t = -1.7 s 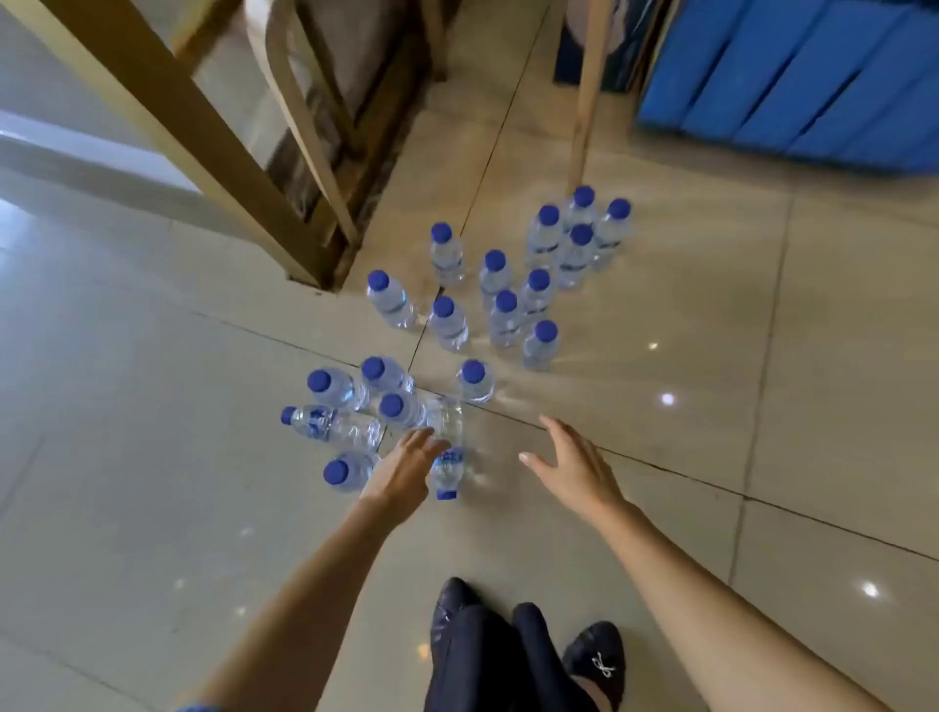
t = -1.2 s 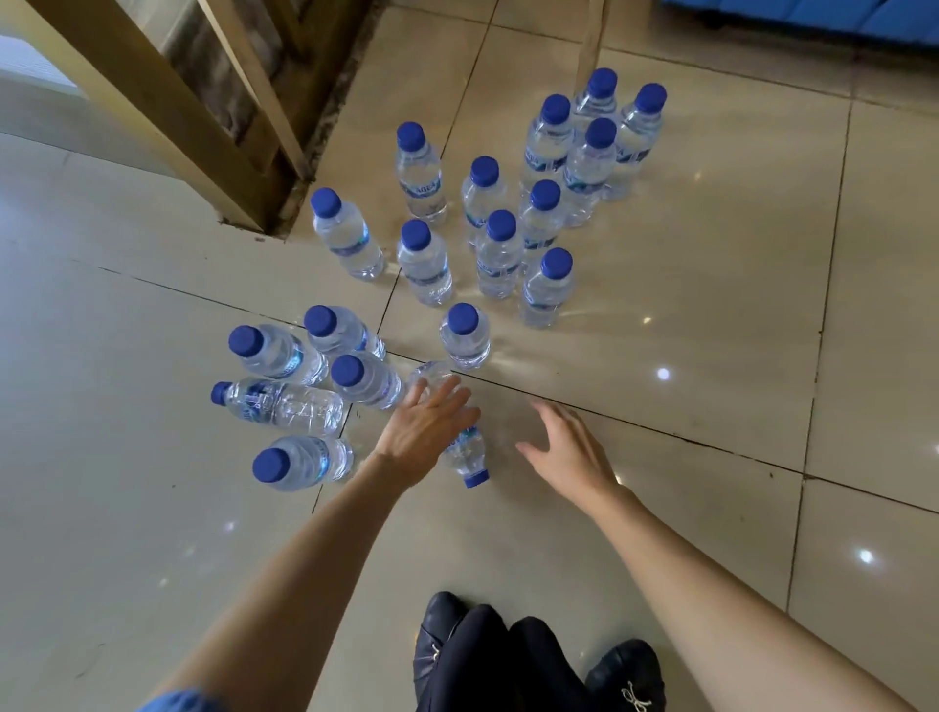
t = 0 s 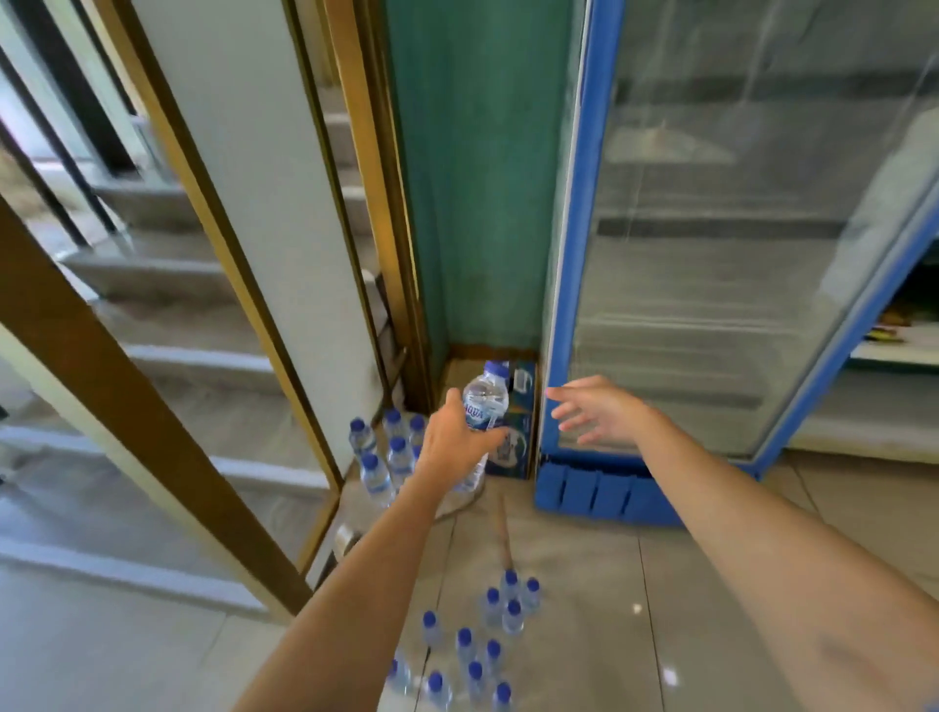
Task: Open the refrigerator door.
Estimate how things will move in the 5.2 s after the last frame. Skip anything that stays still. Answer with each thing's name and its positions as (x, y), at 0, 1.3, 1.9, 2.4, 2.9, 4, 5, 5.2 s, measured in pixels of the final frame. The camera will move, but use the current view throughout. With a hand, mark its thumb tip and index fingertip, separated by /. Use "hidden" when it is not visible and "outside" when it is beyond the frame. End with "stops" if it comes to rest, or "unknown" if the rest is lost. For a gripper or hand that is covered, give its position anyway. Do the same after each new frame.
blue-framed glass refrigerator door: (748, 235) (722, 136) (746, 134) (814, 187) outside outside outside outside
small blue-capped water bottle: (480, 421) (528, 160) (515, 171) (574, 225) (759, 307) outside (900, 13) outside
left hand: (504, 429)/(474, 411) (553, 154)/(525, 141) (538, 162)/(509, 152) (600, 220)/(571, 208) (794, 316)/(771, 281) outside outside outside
right hand: (542, 393)/(556, 396) (570, 189)/(572, 158) (591, 182)/(591, 180) (635, 268)/(676, 190) (908, 389)/outside outside (937, 53)/(938, 42) (884, 47)/(887, 51)

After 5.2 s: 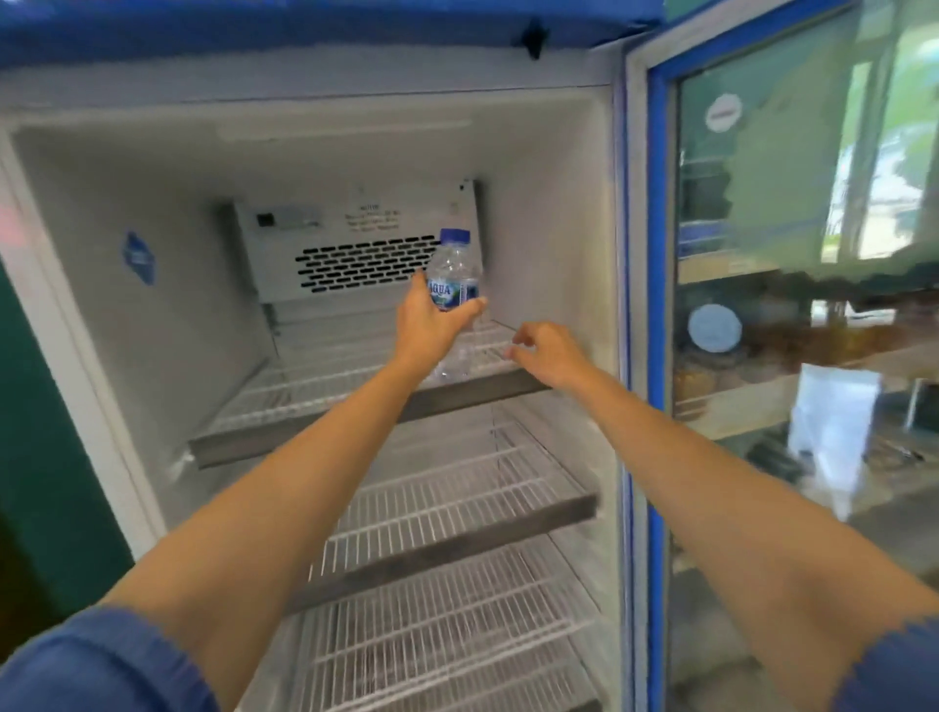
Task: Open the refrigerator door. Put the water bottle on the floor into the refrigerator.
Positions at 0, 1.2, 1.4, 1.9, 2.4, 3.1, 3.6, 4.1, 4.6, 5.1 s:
small blue-capped water bottle: (452, 302) (490, 296) (488, 296) (488, 295) (487, 296) (490, 292) stops
left hand: (482, 303)/(449, 278) (512, 313)/(486, 301) (507, 323)/(486, 313) (514, 316)/(489, 316) (510, 328)/(485, 316) (498, 325)/(494, 306) (509, 323)/(481, 313) (448, 313)/(443, 311) outside outside
right hand: (506, 349)/(514, 346) (514, 332)/(508, 340) (515, 333)/(505, 343) (498, 332)/(501, 335) (474, 368)/(473, 352) (475, 371)/(472, 352) (475, 370)/(472, 352) (477, 342)/(494, 361) outside outside

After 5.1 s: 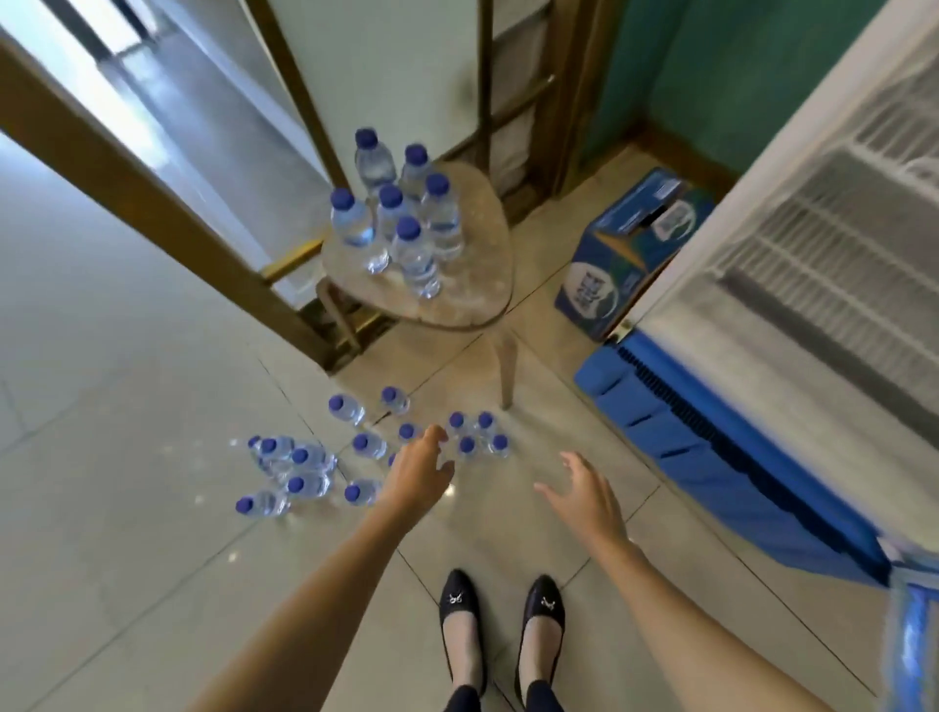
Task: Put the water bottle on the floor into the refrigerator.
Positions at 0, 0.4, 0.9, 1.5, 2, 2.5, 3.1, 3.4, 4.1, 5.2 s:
small blue-capped water bottle: (468, 448) (468, 448) (468, 458) (502, 414) outside hidden hidden hidden hidden hidden
small blue-capped water bottle: (499, 446) (499, 446) (500, 453) (549, 413) outside hidden hidden hidden hidden hidden
left hand: (450, 461)/(446, 441) (465, 477)/(451, 455) (482, 463)/(468, 447) (513, 432)/(505, 412) outside unknown
right hand: (533, 485)/(560, 454) (489, 474)/(512, 440) (485, 461)/(499, 446) (527, 431)/(547, 405) outside unknown

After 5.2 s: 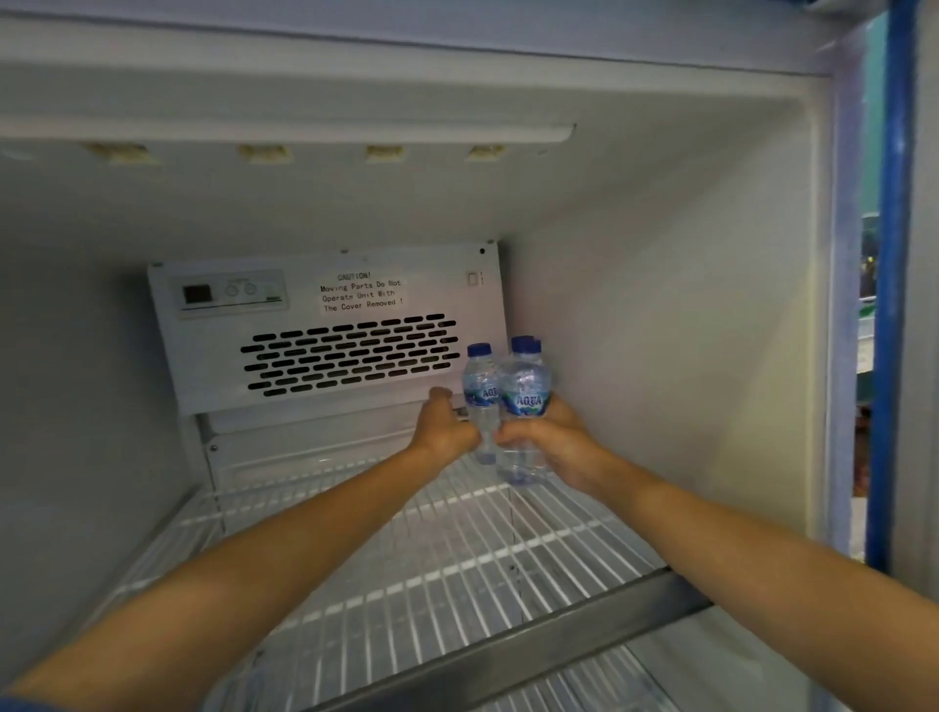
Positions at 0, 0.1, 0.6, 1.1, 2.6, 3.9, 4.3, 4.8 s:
small blue-capped water bottle: (525, 411) (505, 418) (432, 427) (440, 412) stops
left hand: (482, 438)/(457, 393) (481, 452)/(468, 400) (463, 444)/(425, 416) (467, 423)/(428, 401) (419, 554)/(407, 522) unknown
right hand: (495, 442)/(490, 407) (472, 438)/(472, 407) (463, 517)/(469, 489) (483, 531)/(468, 482) (484, 523)/(482, 486) unknown

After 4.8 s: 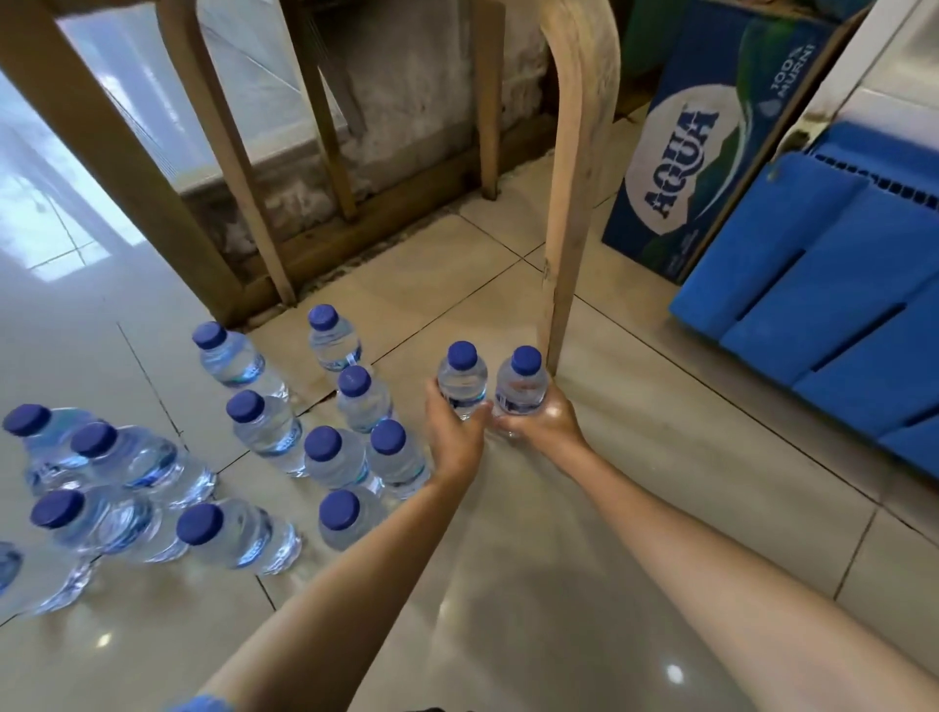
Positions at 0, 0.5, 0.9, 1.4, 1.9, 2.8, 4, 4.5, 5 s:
small blue-capped water bottle: (462, 382) (512, 273) hidden hidden hidden hidden hidden hidden hidden
small blue-capped water bottle: (521, 388) (632, 269) hidden hidden hidden hidden hidden hidden hidden
left hand: (488, 405)/(457, 379) (575, 299)/(513, 274) unknown
right hand: (484, 417)/(510, 377) (573, 310)/(626, 266) unknown

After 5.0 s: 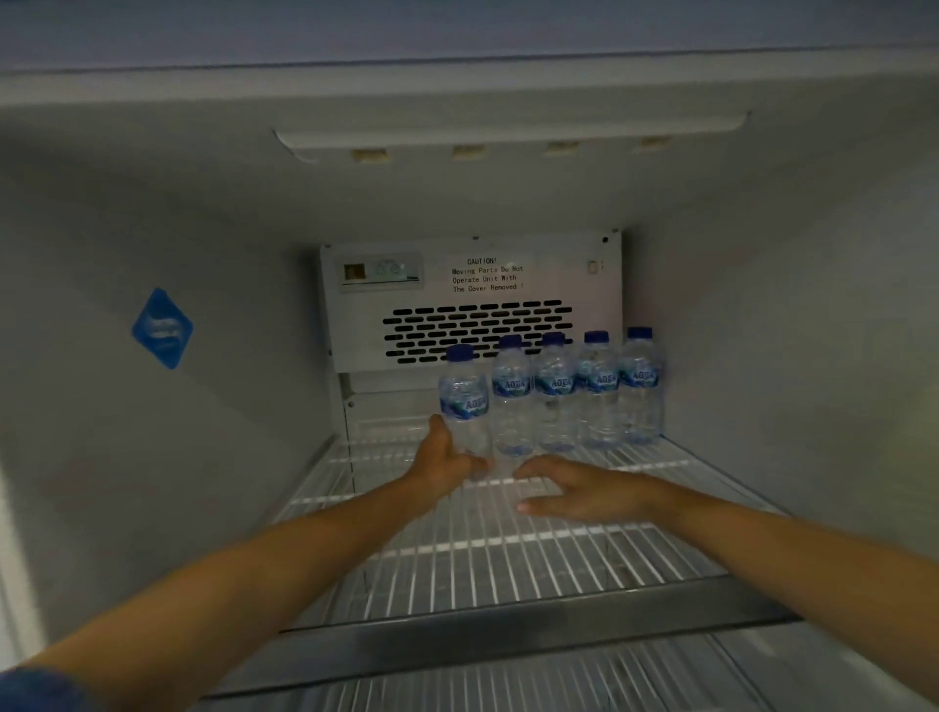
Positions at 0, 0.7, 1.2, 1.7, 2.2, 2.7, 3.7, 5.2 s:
small blue-capped water bottle: (465, 414) (470, 396) stops
left hand: (492, 464)/(462, 423) (494, 448)/(469, 415) (488, 451)/(471, 416) (493, 482)/(473, 452) (333, 581)/(347, 549) unknown
right hand: (512, 503)/(511, 475) (515, 510)/(507, 467) (516, 509)/(510, 467) (514, 509)/(507, 466) (437, 535)/(434, 516) unknown

